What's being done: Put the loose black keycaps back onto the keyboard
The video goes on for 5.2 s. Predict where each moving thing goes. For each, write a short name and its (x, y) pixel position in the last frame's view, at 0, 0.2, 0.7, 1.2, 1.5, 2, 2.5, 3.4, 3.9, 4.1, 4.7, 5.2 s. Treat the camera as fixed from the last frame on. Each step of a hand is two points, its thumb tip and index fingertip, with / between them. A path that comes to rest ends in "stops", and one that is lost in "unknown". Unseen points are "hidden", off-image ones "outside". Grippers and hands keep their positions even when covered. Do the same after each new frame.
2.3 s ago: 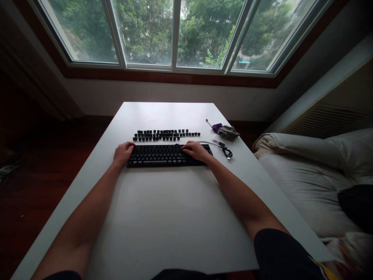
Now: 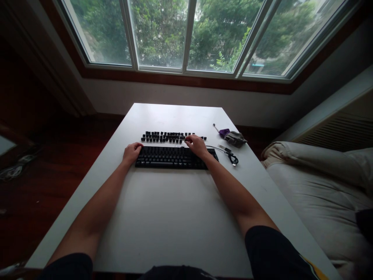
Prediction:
black keycap: (185, 141) (184, 147) (184, 151) (183, 151) (183, 151) (183, 151) (183, 152) hidden hidden hidden hidden hidden
black keycap: (180, 142) (180, 142) (180, 142) (180, 142) (180, 142) (180, 142) (180, 142) (181, 141) (181, 142) (181, 147) stops
right hand: (186, 142)/(185, 140) (186, 149)/(184, 147) (185, 154)/(184, 153) (185, 154)/(184, 153) (185, 156)/(184, 154) (184, 154)/(184, 154) (184, 154)/(183, 154) (182, 143)/(181, 140) (182, 144)/(182, 142) (183, 150)/(182, 148) (182, 153)/(180, 151) (182, 151)/(181, 151)

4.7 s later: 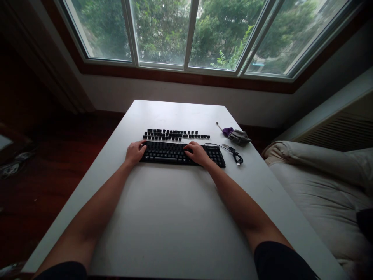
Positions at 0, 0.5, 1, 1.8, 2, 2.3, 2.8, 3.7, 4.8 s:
left hand: (145, 147)/(146, 141) (145, 147)/(147, 141) (145, 147)/(146, 141) (164, 158)/(168, 155) (172, 165)/(177, 159) (170, 167)/(178, 159) (170, 166)/(179, 159) (170, 163)/(179, 158) (169, 163)/(177, 157)
right hand: (186, 152)/(184, 150) (186, 150)/(185, 150) (186, 150)/(185, 149) (186, 151)/(185, 151) (186, 151)/(185, 151) (186, 153)/(185, 151) (184, 157)/(182, 150) (185, 144)/(184, 143) (183, 144)/(181, 143)

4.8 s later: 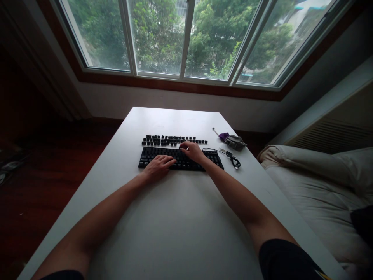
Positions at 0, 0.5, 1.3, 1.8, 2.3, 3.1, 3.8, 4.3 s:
right hand: (181, 149)/(180, 148) (181, 156)/(180, 155) (181, 156)/(180, 155) (180, 156)/(180, 156) (181, 156)/(180, 156) (179, 148)/(178, 148) (176, 145)/(175, 143) (180, 148)/(179, 147)

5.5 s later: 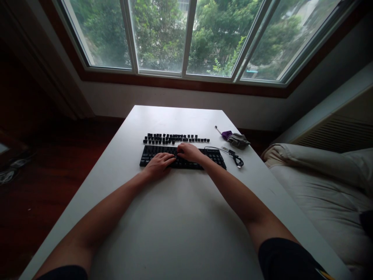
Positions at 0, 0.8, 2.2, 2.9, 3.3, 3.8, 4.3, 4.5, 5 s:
black keycap: (173, 142) (173, 142) (173, 142) (173, 141) (175, 146) (174, 150) (174, 151) (174, 151) hidden
right hand: (179, 154)/(179, 152) (181, 158)/(177, 154) (177, 143)/(175, 142) (174, 143)/(173, 141) (177, 148)/(175, 146) (175, 153)/(174, 152) (175, 154)/(174, 152) (175, 154)/(174, 152) (184, 157)/(181, 154)

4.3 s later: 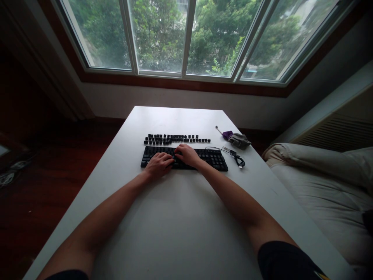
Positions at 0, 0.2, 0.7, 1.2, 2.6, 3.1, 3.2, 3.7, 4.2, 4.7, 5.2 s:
black keycap: (170, 142) (170, 142) (170, 142) (170, 142) (171, 141) (174, 138) (174, 140) (174, 151) stops
left hand: (172, 165)/(175, 161) (171, 165)/(175, 161) (175, 167)/(178, 155) (177, 168)/(179, 153) (172, 142)/(173, 142) (174, 141)/(175, 140) (173, 143)/(175, 141) (174, 153)/(175, 152) (174, 153)/(175, 153) (173, 155)/(174, 154) (171, 155)/(174, 150)
right hand: (176, 155)/(175, 153) (176, 155)/(175, 153) (185, 158)/(182, 155) (183, 159)/(181, 156) (183, 160)/(182, 157) (183, 160)/(182, 157) (183, 160)/(182, 157) (184, 160)/(182, 157) (184, 160)/(182, 157) (183, 160)/(182, 157) (178, 162)/(175, 155)

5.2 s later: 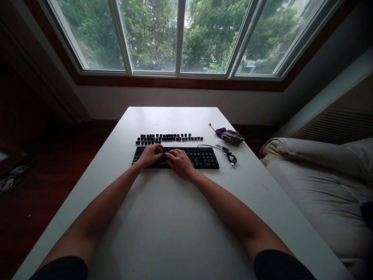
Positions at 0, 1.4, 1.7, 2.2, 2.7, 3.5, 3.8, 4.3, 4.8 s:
black keycap: (160, 142) (160, 142) (160, 142) (160, 141) (159, 140) (162, 150) stops
left hand: (161, 154)/(164, 149) (158, 149)/(159, 149) (157, 143)/(159, 142) (160, 143)/(160, 141) (159, 143)/(160, 141) (160, 153)/(162, 152) stops

